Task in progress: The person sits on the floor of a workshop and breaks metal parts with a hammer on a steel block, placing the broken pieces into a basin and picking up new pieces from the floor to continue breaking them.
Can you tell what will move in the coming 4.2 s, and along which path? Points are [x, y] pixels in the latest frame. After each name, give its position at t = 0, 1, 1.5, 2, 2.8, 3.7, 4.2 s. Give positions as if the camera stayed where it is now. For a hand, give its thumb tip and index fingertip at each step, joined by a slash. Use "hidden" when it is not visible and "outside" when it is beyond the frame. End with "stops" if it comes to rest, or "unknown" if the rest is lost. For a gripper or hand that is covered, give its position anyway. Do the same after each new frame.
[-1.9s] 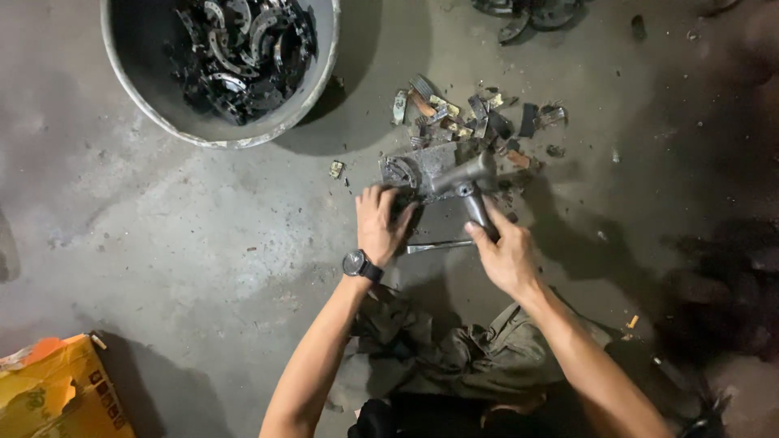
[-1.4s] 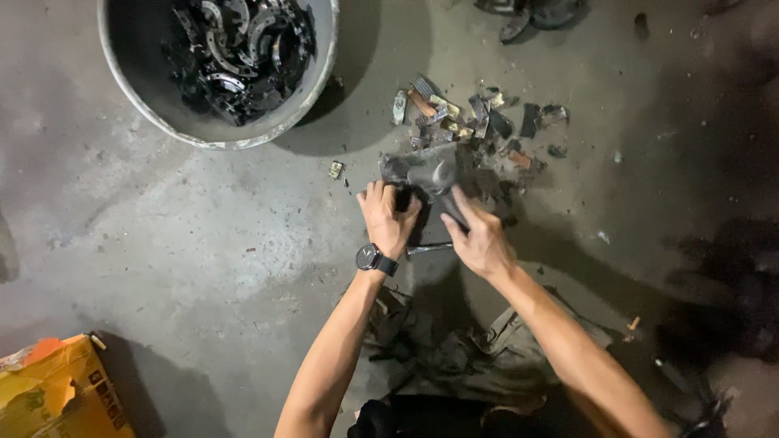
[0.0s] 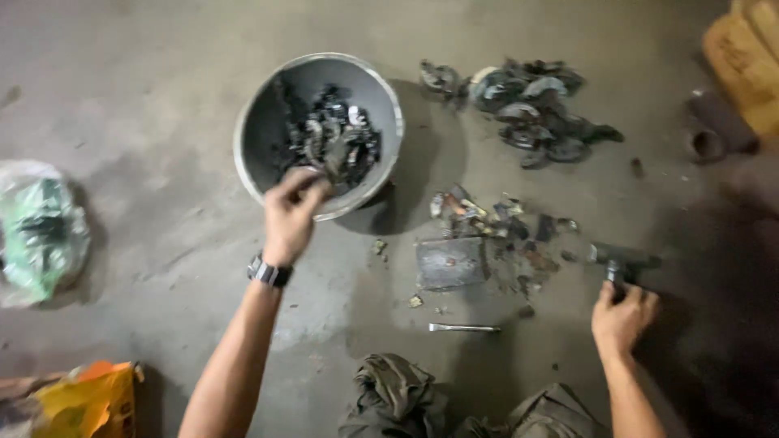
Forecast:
grey curved brake shoe: [464, 90] [460, 77] [428, 146] hidden hidden hidden hidden
dark curved brake shoe: [565, 150] [565, 150] [565, 150] [565, 150] [565, 150] [565, 150] [540, 187]
left hand: [323, 186]/[322, 177] [453, 93]/[441, 93] [401, 171]/[402, 169] [460, 194]/[461, 169] [496, 204]/[496, 194] [545, 180]/[548, 168] [543, 188]/[546, 183]

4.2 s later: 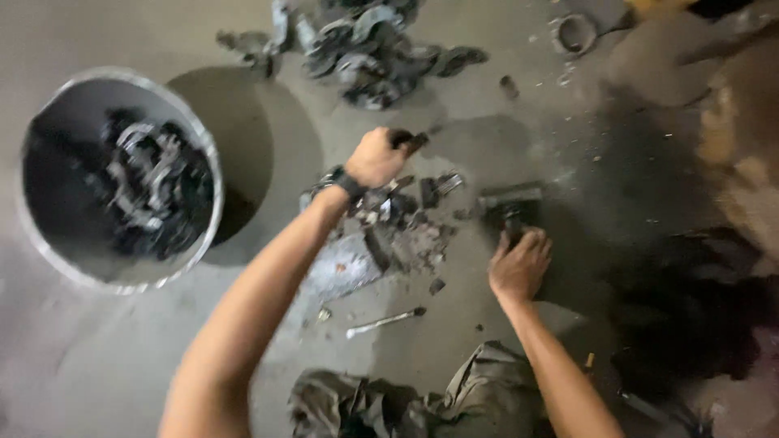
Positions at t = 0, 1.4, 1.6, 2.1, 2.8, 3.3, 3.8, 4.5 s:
steel hammer: [512, 211] [398, 251] [357, 256] [346, 249] [327, 260] [351, 261] [339, 256] [354, 284]
dark curved brake shoe: [410, 142] [316, 262] [320, 259] [317, 259] [322, 271] [319, 276] [333, 259] [336, 260]
left hand: [403, 149]/[410, 139] [324, 282]/[311, 267] [325, 286]/[311, 267] [322, 290]/[312, 273] [322, 291]/[313, 275] [303, 282]/[307, 273] [318, 274]/[307, 256] [322, 270]/[311, 265]
right hand: [504, 235]/[528, 232] [393, 279]/[402, 260] [354, 293]/[368, 251] [342, 284]/[347, 247] [339, 273]/[342, 253] [348, 290]/[351, 268] [345, 288]/[343, 245] [348, 309]/[344, 288]

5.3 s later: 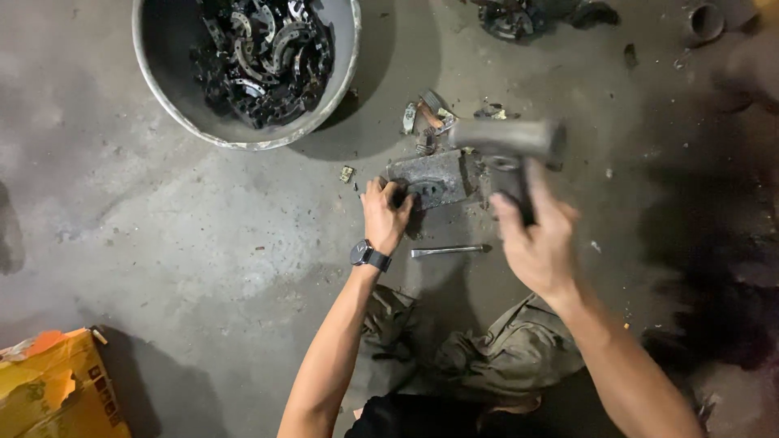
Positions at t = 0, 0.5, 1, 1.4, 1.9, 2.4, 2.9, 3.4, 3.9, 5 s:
steel hammer: [508, 162] [520, 162] [514, 171] [573, 180] [592, 193] [599, 199] [597, 203] [604, 200] [601, 199] [596, 205]
dark curved brake shoe: [422, 190] [422, 189] [417, 188] [400, 208] hidden hidden hidden hidden hidden hidden
worn curved brake shoe: hidden hidden hidden hidden hidden [518, 31] [501, 30] [502, 61] [448, 107] hidden
left hand: [411, 198]/[400, 190] [410, 200]/[399, 191] [407, 201]/[397, 194] [394, 216]/[380, 211] [287, 127]/[211, 82] [452, 153]/[462, 130] [472, 61]/[475, 41] [487, 57]/[481, 73] [406, 120]/[414, 131] [479, 60]/[485, 31]
right hand: [489, 201]/[497, 163] [500, 197]/[520, 151] [505, 203]/[521, 168] [559, 201]/[580, 185] [569, 218]/[600, 212] [572, 227]/[604, 213] stops

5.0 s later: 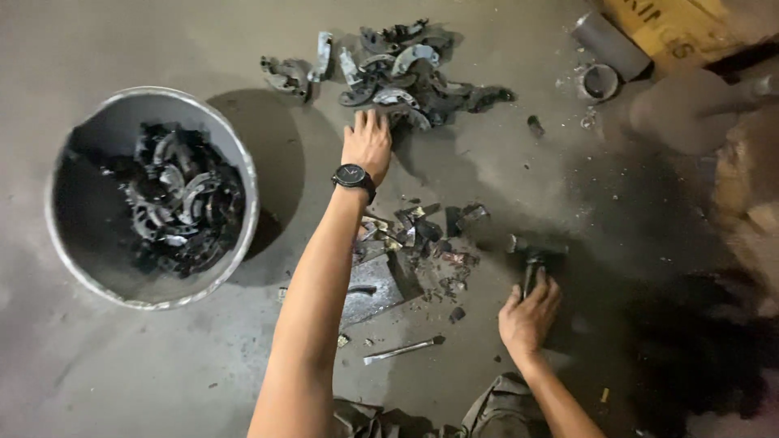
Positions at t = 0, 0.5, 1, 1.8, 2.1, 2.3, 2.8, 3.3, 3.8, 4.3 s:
steel hammer: [534, 260] [533, 253] [536, 257] [539, 246] [544, 251] [509, 274] [397, 262] [370, 294] [353, 297] [502, 237]
grey curved brake shoe: [387, 114] [271, 182] hidden hidden hidden hidden hidden hidden hidden hidden
black curved brake shoe: [278, 75] [278, 75] [278, 75] [324, 167] [292, 318] [267, 338] [322, 303] [340, 292] [342, 291] [333, 304]
left hand: [384, 143]/[383, 116] [280, 184]/[284, 167] [259, 144]/[242, 116] [314, 155]/[328, 165] [271, 317]/[286, 331] [243, 345]/[260, 357] [301, 292]/[303, 293] [329, 299]/[321, 284] [332, 301]/[323, 288] [331, 319]/[315, 306]
right hand: [515, 287]/[543, 269] [513, 282]/[540, 265] [517, 286]/[545, 268] [519, 275]/[545, 258] [530, 281]/[559, 258] [491, 302]/[496, 295] [392, 303]/[394, 280] [365, 336]/[372, 316] [333, 337]/[350, 315] [497, 264]/[517, 257]

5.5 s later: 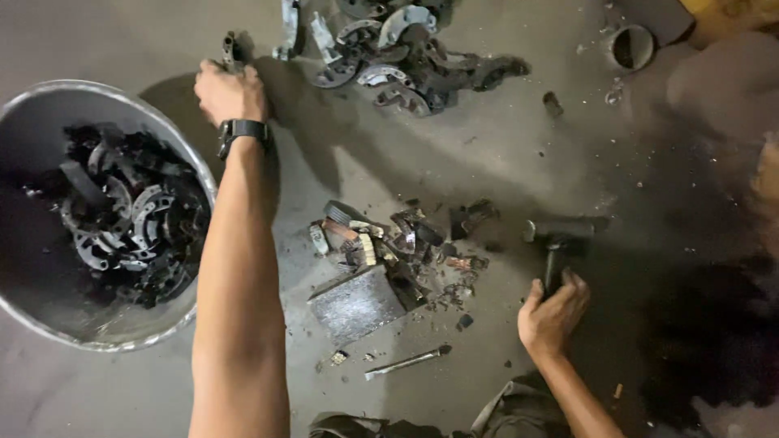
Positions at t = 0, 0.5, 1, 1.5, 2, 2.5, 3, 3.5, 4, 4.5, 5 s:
steel hammer: [556, 245] [566, 246] [451, 305] [382, 319] [453, 295] [580, 266] [560, 250] [556, 246] [553, 240] [555, 238] [566, 244]
grey curved brake shoe: [232, 55] [367, 290] [347, 306] [335, 317] [337, 318] hidden hidden hidden hidden hidden hidden
silver-sided curved brake shoe: [404, 99] [404, 99] [404, 99] [404, 99] [404, 99] [404, 99] [404, 99] [416, 135] [349, 318] hidden hidden
dark curved brake shoe with shiny rim: [336, 74] [336, 74] [336, 74] [336, 74] [336, 74] [336, 74] [336, 74] [336, 74] [336, 74] [336, 74] [353, 97]
left hand: [251, 67]/[221, 72] [351, 317]/[368, 290] [355, 336]/[344, 316] [346, 343]/[334, 324] [345, 357]/[334, 334] [184, 366]/[142, 350] [377, 205]/[383, 180] [398, 144]/[398, 131] [353, 321]/[367, 322] [208, 308]/[245, 304] [350, 132]/[333, 82]
right hand: [535, 283]/[564, 271] [546, 284]/[572, 276] [450, 339]/[455, 334] [385, 347]/[397, 338] [444, 325]/[456, 320] [558, 290]/[573, 292] [545, 279]/[573, 278] [540, 277]/[567, 272] [537, 271]/[564, 273] [538, 271]/[566, 273] [550, 276]/[579, 271]

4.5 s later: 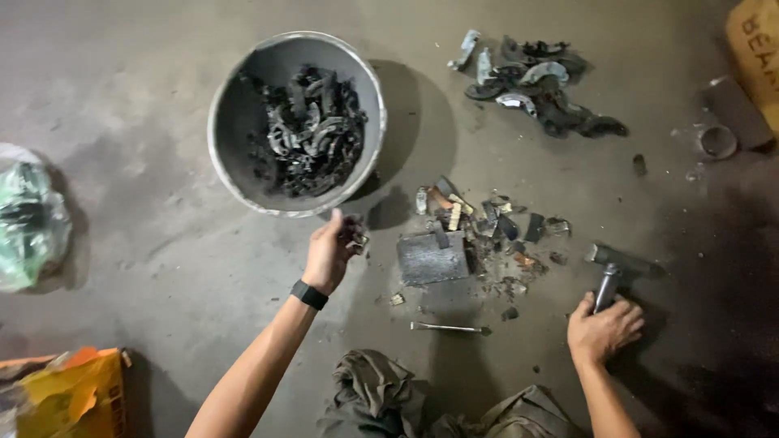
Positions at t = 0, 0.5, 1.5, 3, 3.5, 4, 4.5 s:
steel hammer: [611, 271] [621, 278] [610, 280] [620, 279] [621, 276] [622, 280] [623, 282]
dark curved brake shoe with shiny rim: [484, 90] [483, 101] [333, 99] stops
pale blue-grey brake shoe: [466, 49] [466, 49] [466, 49] [466, 49] [466, 80] [263, 126] [270, 140]
left hand: [332, 207]/[354, 217] [468, 127]/[470, 88] [339, 159]/[328, 138] [432, 85]/[422, 69] [450, 90]/[442, 95] [280, 165]/[268, 144] [457, 308]/[467, 286]

